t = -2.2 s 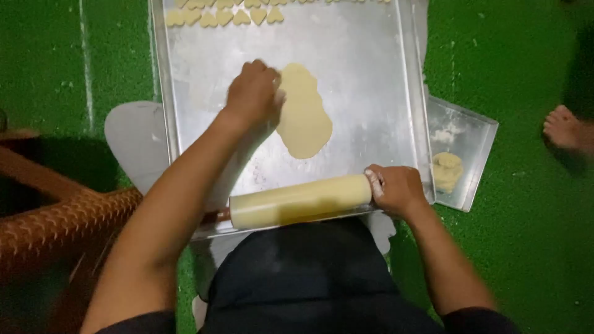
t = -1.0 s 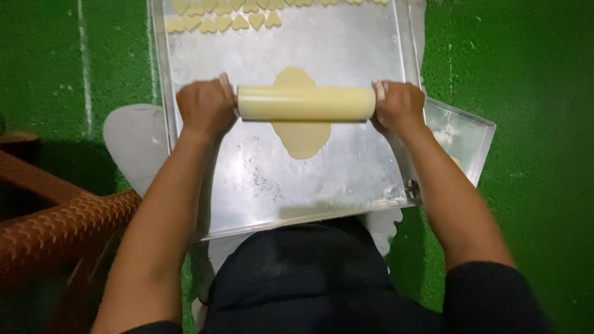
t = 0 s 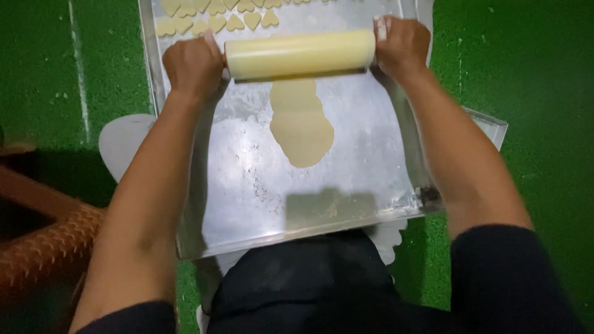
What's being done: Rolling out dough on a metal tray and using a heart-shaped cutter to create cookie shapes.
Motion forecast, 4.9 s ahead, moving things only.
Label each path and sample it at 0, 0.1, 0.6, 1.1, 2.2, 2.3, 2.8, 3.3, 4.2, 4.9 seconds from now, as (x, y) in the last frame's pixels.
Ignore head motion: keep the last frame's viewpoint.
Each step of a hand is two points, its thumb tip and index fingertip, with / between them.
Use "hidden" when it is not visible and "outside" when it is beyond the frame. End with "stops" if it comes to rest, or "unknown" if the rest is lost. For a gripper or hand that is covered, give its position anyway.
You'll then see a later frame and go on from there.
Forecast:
cream rolling pin with brown handles: (300, 55) (300, 63) (300, 107) (303, 133) (297, 210) stops
flattened sheet of dough: (301, 119) (301, 119) (301, 119) (301, 119) (301, 119) (301, 119) (302, 119) (302, 118) (320, 144) (364, 113)
left hand: (207, 33)/(209, 66) (203, 41)/(204, 70) (211, 91)/(208, 118) (219, 116)/(209, 138) (292, 77)/(280, 71) (294, 80)/(281, 74) (293, 79)/(285, 69) (285, 71)/(285, 71) (306, 130)/(321, 116) (313, 118)/(325, 125)
right hand: (378, 18)/(383, 42) (380, 28)/(389, 52) (375, 78)/(383, 95) (374, 106)/(386, 125) (366, 180)/(367, 188) (365, 179)/(365, 184) (364, 179)/(365, 186) (364, 179)/(366, 188) (366, 177)/(370, 187) (367, 177)/(372, 187)

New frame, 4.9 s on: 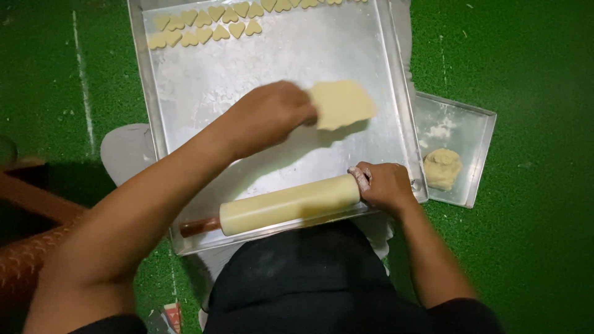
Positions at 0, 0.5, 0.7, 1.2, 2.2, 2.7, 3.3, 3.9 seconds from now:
cream rolling pin with brown handles: (290, 204) (291, 205) (293, 204) (290, 204) (294, 164) (288, 142) (287, 121) (284, 97)
flattened sheet of dough: (336, 104) (282, 130) (285, 128) (279, 125) (279, 125) (279, 125) (280, 120) (280, 111)
left hand: (294, 113)/(305, 119) (229, 143)/(237, 139) (277, 145)/(284, 121) (303, 149)/(316, 123) (226, 118)/(226, 128) (211, 127)/(208, 151) (205, 101)/(203, 131) (203, 77)/(199, 106)
right hand: (355, 170)/(362, 180) (355, 171)/(360, 178) (354, 170)/(362, 177) (353, 172)/(360, 177) (365, 135)/(372, 150) (357, 111)/(366, 127) (356, 91)/(360, 105) (352, 71)/(362, 86)

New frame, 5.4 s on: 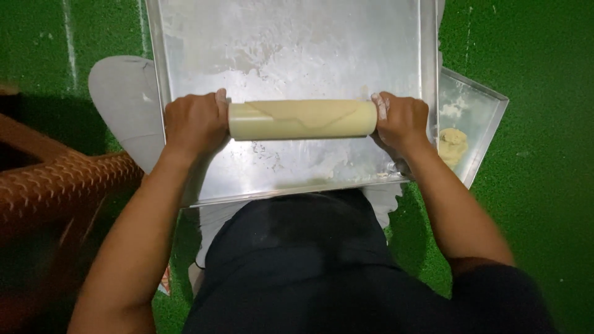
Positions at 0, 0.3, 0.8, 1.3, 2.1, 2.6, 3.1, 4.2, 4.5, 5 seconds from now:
cream rolling pin with brown handles: (303, 120) (303, 125) (302, 67) (302, 28) (300, 85) (301, 122) (300, 65) (299, 93) (300, 126) (305, 148)
flattened sheet of dough: (302, 112) (303, 121) (304, 83) (303, 36) (303, 68) (303, 119) (302, 82) (307, 80) (302, 123) (307, 143)
left hand: (225, 94)/(215, 119) (223, 98)/(217, 126) (216, 29)/(208, 60) (211, 8)/(205, 22) (219, 54)/(209, 78) (224, 97)/(216, 121) (213, 29)/(207, 56) (217, 62)/(209, 89) (224, 101)/(215, 125) (225, 119)/(221, 143)
right hand: (375, 101)/(386, 116) (377, 101)/(386, 120) (381, 41)/(385, 60) (384, 13)/(395, 28) (379, 63)/(387, 84) (375, 104)/(386, 120) (381, 40)/(383, 60) (377, 68)/(384, 89) (372, 105)/(382, 119) (379, 126)/(383, 141)

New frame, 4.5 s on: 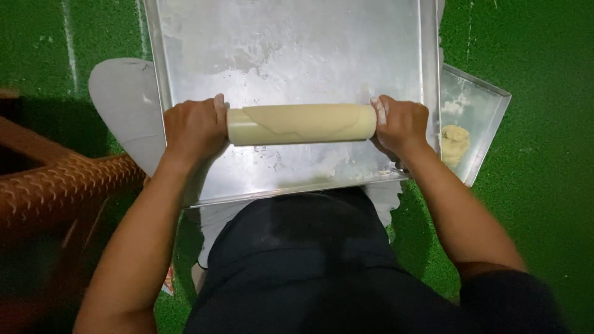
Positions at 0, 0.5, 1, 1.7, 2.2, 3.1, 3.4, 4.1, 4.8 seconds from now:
cream rolling pin with brown handles: (302, 124) (307, 146) (307, 109) (302, 93) (302, 88) (301, 85) (303, 84) (303, 72) (302, 43)
flattened sheet of dough: (303, 120) (310, 145) (310, 111) (310, 90) (314, 85) (305, 89) (306, 99) (298, 104) (302, 103)
left hand: (223, 99)/(215, 124) (225, 117)/(221, 142) (225, 80)/(219, 104) (285, 84)/(289, 80) (285, 72)/(292, 70) (282, 73)/(290, 66) (282, 75)/(288, 67) (284, 41)/(278, 55) (279, 26)/(266, 40)
right hand: (374, 102)/(385, 116) (382, 123)/(386, 138) (385, 85)/(385, 92) (328, 123)/(328, 84) (328, 115)/(330, 93) (328, 113)/(323, 111) (326, 125)/(318, 125) (326, 138)/(319, 134) (318, 157)/(319, 149)

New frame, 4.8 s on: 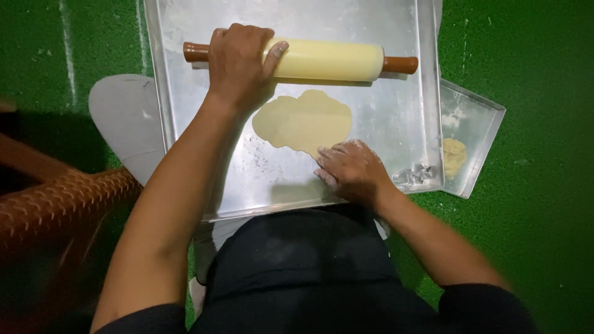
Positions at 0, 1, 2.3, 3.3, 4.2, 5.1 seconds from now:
cream rolling pin with brown handles: (303, 59) (302, 59) (305, 101) (306, 118) (302, 111) (300, 94)
left hand: (280, 44)/(266, 57) (283, 51)/(273, 46) (277, 127)/(269, 80) (271, 100)/(269, 89) (292, 178)/(291, 138) (296, 142)/(319, 126)
right hand: (318, 170)/(320, 162) (311, 186)/(304, 133) (360, 108)/(382, 65) (355, 112)/(361, 110) (301, 109)/(309, 98) (302, 72)/(300, 59)

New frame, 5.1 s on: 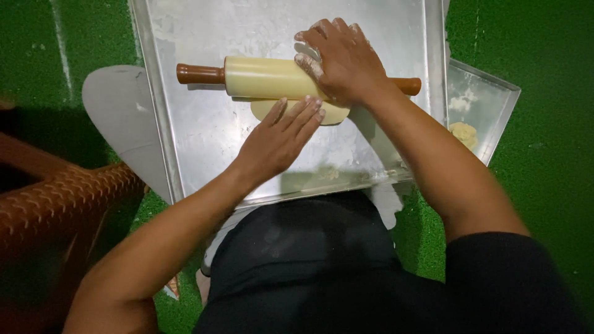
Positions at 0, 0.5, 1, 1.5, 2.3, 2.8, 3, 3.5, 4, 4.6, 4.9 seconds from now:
cream rolling pin with brown handles: (299, 80) (299, 71) (299, 66) (300, 59) (300, 65) (564, 45) (546, 83) (496, 125) (515, 128) stops
flattened sheet of dough: (301, 109) (304, 98) (309, 94) (308, 101) (305, 119) (313, 114) stops
small metal heart-shaped cutter: (418, 167) (418, 167) (418, 167) (418, 167) (418, 167) (418, 167) (418, 167) (418, 167) (418, 167) (469, 173) (461, 167)
left hand: (297, 131)/(320, 113) (317, 108)/(335, 93) (313, 109)/(327, 96) (306, 136)/(322, 123) (315, 141)/(314, 104) (318, 119)/(317, 100) (331, 119)/(336, 87) (334, 124)/(334, 90) (336, 124)/(334, 89) (335, 124)/(337, 90) (340, 122)/(338, 86)
right hand: (300, 56)/(298, 42) (301, 41)/(301, 26) (302, 32)/(304, 18) (306, 12)/(305, 1) (302, 91)/(317, 63) (540, 31)/(573, 12) (528, 95)/(551, 98) (476, 134)/(502, 137) (450, 137)/(460, 130) (401, 178)/(410, 156) (401, 164)/(408, 154)

